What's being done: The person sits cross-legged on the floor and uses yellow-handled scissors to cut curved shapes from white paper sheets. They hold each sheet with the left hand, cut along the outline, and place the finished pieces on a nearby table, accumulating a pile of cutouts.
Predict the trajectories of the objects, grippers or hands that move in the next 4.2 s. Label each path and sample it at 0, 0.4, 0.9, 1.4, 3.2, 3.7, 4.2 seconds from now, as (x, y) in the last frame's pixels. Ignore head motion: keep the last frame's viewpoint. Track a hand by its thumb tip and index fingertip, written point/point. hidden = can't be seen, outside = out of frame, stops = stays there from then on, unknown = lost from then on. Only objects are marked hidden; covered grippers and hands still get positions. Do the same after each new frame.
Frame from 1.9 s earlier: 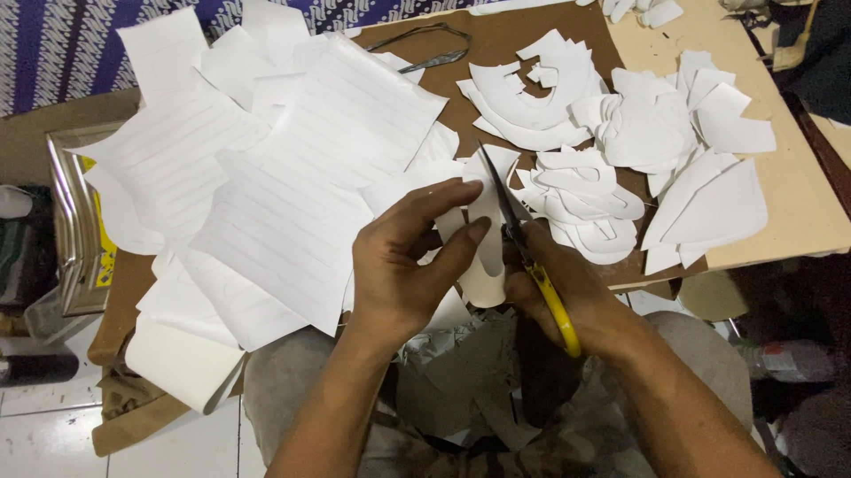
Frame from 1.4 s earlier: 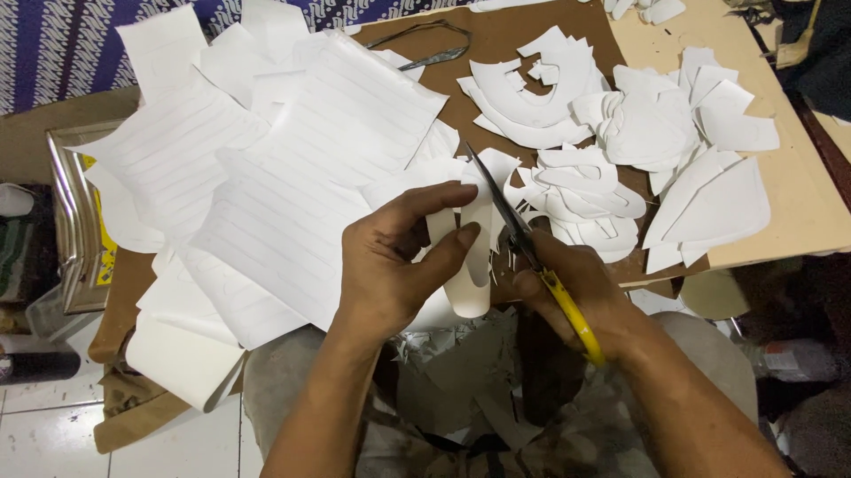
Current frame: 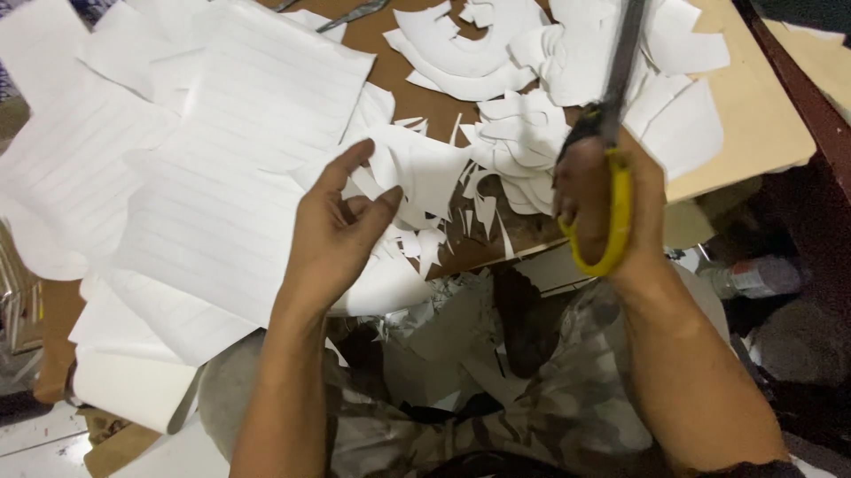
yellow-handled scissors: (609, 126) (754, 115) (687, 121) (578, 115) (646, 173) (636, 194) (622, 227)
U-shaped white paper cutout: (382, 179) (437, 175) (490, 149) (526, 143) stops
left hand: (392, 205)/(368, 159) (461, 180)/(430, 145) (515, 188)/(474, 132) (533, 448)/(518, 406) (485, 374)/(472, 384) (459, 362)/(447, 369) (434, 335)/(417, 341)
right hand: (599, 137)/(581, 167) (753, 122)/(672, 153) (667, 127)/(617, 168) (574, 130)/(558, 154) (637, 195)/(649, 200) unknown

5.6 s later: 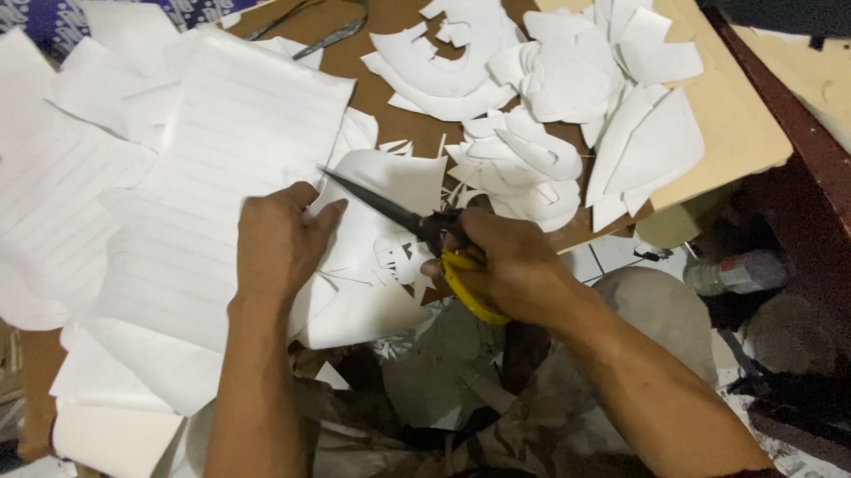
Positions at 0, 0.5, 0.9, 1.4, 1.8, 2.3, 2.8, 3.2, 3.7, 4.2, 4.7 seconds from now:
yellow-handled scissors: (436, 236) (432, 242) (421, 262) (424, 258) (426, 259) (436, 249) (399, 223) (413, 209) (492, 178) (439, 223) (439, 220)
white paper sheet with rounded outline: (379, 197) (254, 169) (264, 160) (306, 161) (303, 176) (358, 189) (339, 205) (368, 258) (419, 190) (318, 169) (318, 182)
left hand: (337, 211)/(316, 212) (227, 203)/(200, 151) (258, 223)/(191, 153) (295, 226)/(246, 157) (301, 239)/(273, 195) (320, 250)/(309, 196) (321, 241)/(315, 196) (364, 258)/(368, 218) (423, 223)/(390, 171) (346, 210)/(300, 166) (356, 224)/(308, 175)
right hand: (445, 276)/(454, 247) (426, 270)/(427, 277) (413, 289)/(406, 280) (413, 282)/(428, 293) (417, 287)/(425, 281) (423, 276)/(432, 269) (386, 244)/(416, 256) (388, 237)/(421, 241) (433, 190)/(443, 201) (424, 250)/(419, 233) (434, 243)/(420, 250)

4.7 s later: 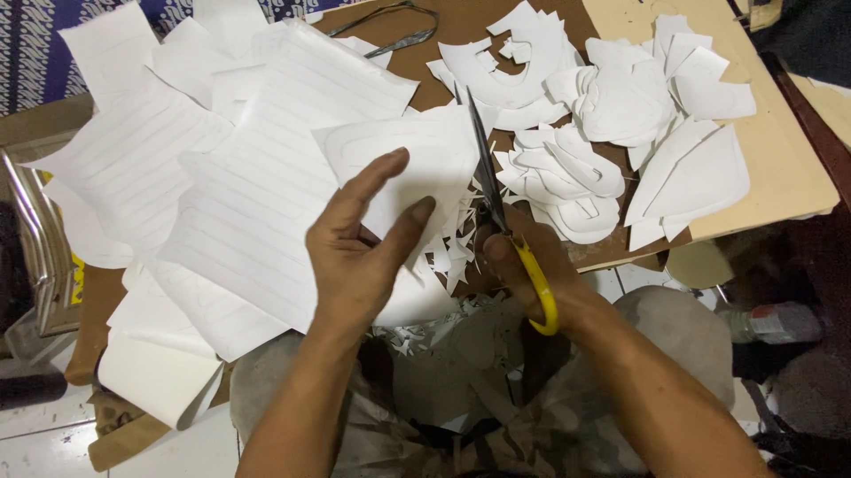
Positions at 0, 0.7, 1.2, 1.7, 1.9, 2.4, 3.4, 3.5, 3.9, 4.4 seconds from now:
yellow-handled scissors: (500, 219) (499, 235) (494, 236) (492, 236) (495, 236) (504, 201) (482, 215) (463, 228) (439, 237) (448, 234)
white paper sheet with rounded outline: (406, 166) (377, 168) (393, 197) (411, 222) (411, 233) (396, 176) (333, 108) (317, 105) (327, 127) (323, 116)
left hand: (430, 209)/(398, 158) (380, 217)/(357, 154) (385, 218)/(381, 173) (412, 242)/(423, 176) (403, 228)/(420, 184) (376, 176)/(347, 153) (380, 174)/(342, 133) (376, 173)/(332, 135) (388, 183)/(334, 161) (373, 178)/(324, 157)
right hand: (495, 238)/(475, 246) (484, 259)/(502, 264) (483, 254)/(492, 261) (480, 253)/(479, 250) (482, 249)/(498, 262) (485, 215)/(476, 235) (476, 211)/(469, 224) (461, 218)/(448, 234) (426, 253)/(413, 244) (435, 252)/(436, 267)

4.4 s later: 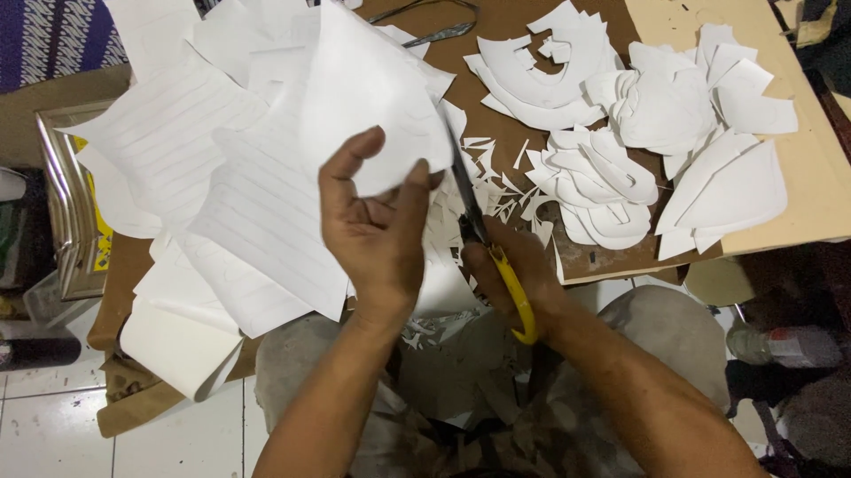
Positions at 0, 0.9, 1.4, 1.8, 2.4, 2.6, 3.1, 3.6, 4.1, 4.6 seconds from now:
yellow-handled scissors: (479, 228) (491, 244) (488, 228) (486, 230) (492, 244) (493, 245) (494, 247) (503, 231) (504, 233) (500, 241)
white paper sheet with rounded outline: (372, 100) (411, 136) (401, 114) (389, 118) (415, 132) (415, 137) (422, 147) (417, 141) (418, 139) (429, 170)
left hand: (415, 166)/(368, 142) (421, 191)/(391, 108) (447, 179)/(402, 129) (438, 179)/(386, 137) (420, 195)/(394, 106) (418, 200)/(399, 110) (416, 207)/(410, 119) (404, 183)/(393, 125) (409, 188)/(390, 122) (406, 182)/(390, 130)
right hand: (465, 246)/(463, 262) (477, 260)/(486, 270) (477, 254)/(467, 249) (474, 250)/(475, 263) (481, 266)/(486, 269) (485, 269)/(495, 272) (483, 269)/(495, 272) (497, 253)/(504, 271) (495, 254)/(500, 263) (487, 264)/(495, 269)

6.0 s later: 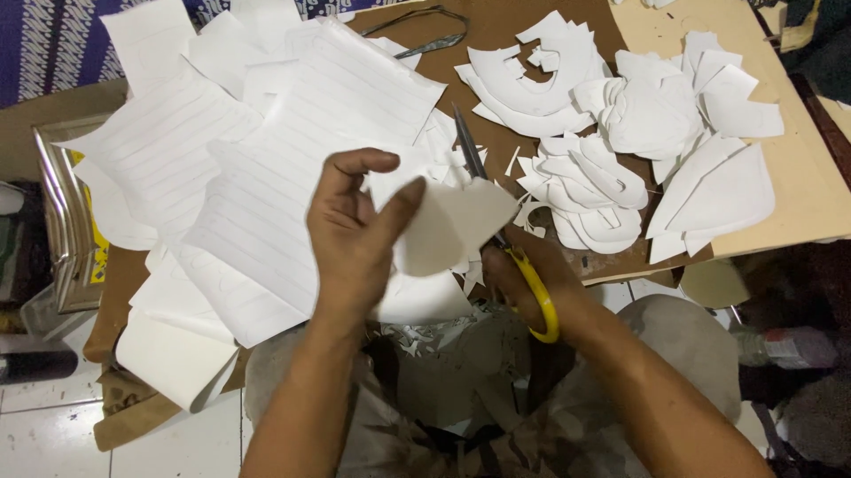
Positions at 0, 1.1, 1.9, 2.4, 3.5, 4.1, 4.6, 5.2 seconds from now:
yellow-handled scissors: (497, 232) (490, 250) (489, 249) (505, 243) (506, 203) (458, 227) stops
white paper sheet with rounded outline: (441, 216) (397, 229) (394, 249) (376, 236) (381, 138) (348, 149) (333, 133) (325, 134)
left hand: (417, 192)/(393, 167) (409, 203)/(394, 161) (428, 208)/(428, 178) (389, 194)/(388, 171) (436, 177)/(411, 129) (421, 180)/(379, 138) (413, 173)/(368, 114) (406, 171)/(366, 116)
right hand: (486, 252)/(486, 273) (486, 262)/(501, 277) (479, 261)/(484, 264) (493, 258)/(511, 278) (487, 218)/(472, 226) (448, 237)/(430, 242) (450, 239)/(468, 261) (449, 246)/(470, 267)

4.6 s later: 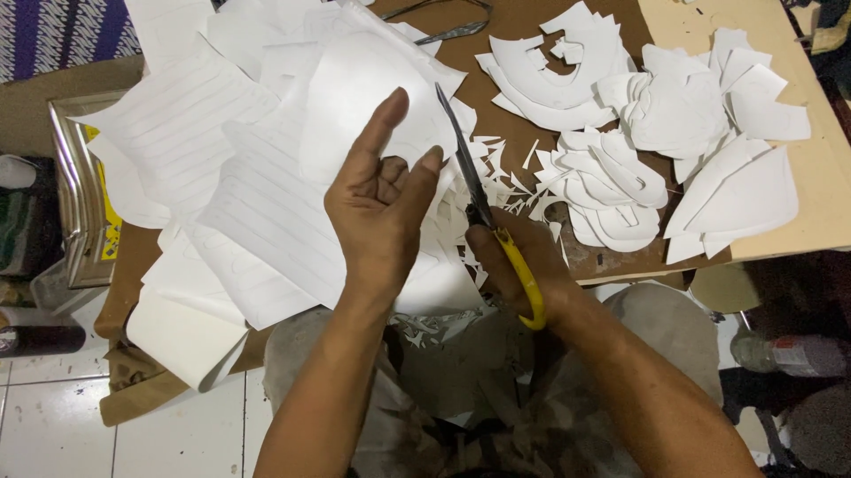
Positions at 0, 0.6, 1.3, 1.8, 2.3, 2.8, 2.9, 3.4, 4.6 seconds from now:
yellow-handled scissors: (484, 215) (482, 220) (653, 168) outside (836, 191) (612, 188) (586, 191) (534, 166) (550, 257)
white paper sheet with rounded outline: (370, 113) (363, 113) (503, 145) (672, 204) (714, 100) (663, 125) stops
angular white paper piece: (412, 159) (412, 159) (412, 159) (412, 159) (412, 159) (406, 162) (402, 165) (426, 177) (526, 119)
left hand: (437, 161)/(394, 99) (430, 159)/(392, 101) (464, 186)/(462, 159) (557, 227)/(567, 223) (605, 152)/(611, 111) (420, 170)/(384, 135) (423, 175)/(383, 133) (419, 191)/(399, 153) (479, 183)/(487, 87)
right hand: (469, 231)/(485, 254) (469, 237)/(487, 260) (605, 178)/(593, 216) outside/(821, 233) (832, 203)/(743, 226) (604, 232)/(604, 215) (581, 229)/(591, 223) (513, 188)/(520, 184) (546, 277)/(536, 264)

